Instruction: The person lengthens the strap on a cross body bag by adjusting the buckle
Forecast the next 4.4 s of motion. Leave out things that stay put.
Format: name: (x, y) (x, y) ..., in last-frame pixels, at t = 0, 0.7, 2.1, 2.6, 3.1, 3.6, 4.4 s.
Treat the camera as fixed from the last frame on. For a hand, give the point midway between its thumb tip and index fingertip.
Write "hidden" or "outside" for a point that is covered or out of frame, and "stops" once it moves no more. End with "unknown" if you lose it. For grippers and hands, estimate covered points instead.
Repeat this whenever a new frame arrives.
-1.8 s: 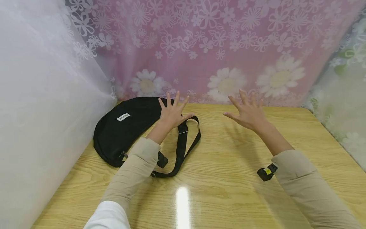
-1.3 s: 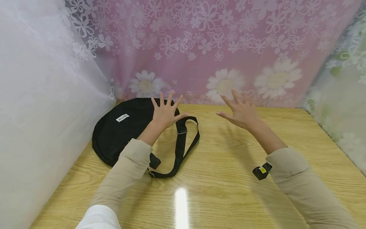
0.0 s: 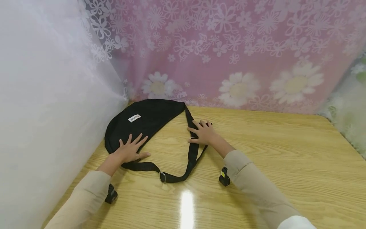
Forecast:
black cross body bag: (140, 124) (155, 122) (177, 121) (186, 120) (187, 120) (202, 122) (214, 122)
left hand: (152, 144) (158, 145) (155, 138) (158, 135) (156, 134) (169, 131) (175, 129)
right hand: (192, 134) (210, 149) (217, 132) (230, 126) (233, 132) (247, 138) (260, 142)

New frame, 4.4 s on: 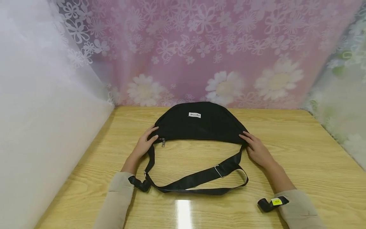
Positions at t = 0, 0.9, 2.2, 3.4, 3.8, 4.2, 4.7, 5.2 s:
black cross body bag: (200, 123) (204, 123) stops
left hand: (163, 131) (168, 134) (173, 160) (191, 161) (198, 156) (201, 149) stops
right hand: (247, 140) (255, 137) (235, 140) (225, 156) (226, 151) (207, 151) (205, 147) (205, 148)

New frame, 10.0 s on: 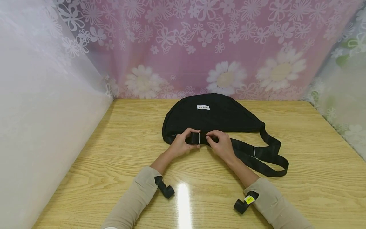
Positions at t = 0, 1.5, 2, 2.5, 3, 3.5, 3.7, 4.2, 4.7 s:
right hand: (209, 137) (211, 138) (206, 138) (202, 142) (203, 141) (203, 142) (204, 142) (203, 141) (207, 137)

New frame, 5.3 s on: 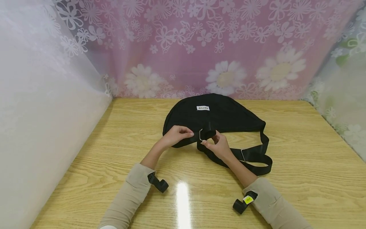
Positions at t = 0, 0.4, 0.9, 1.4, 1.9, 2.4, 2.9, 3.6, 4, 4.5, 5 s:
left hand: (197, 135) (195, 134) (191, 133) (187, 134) (184, 134) (182, 134) (178, 133) (171, 130) (172, 132) (189, 131) (205, 133)

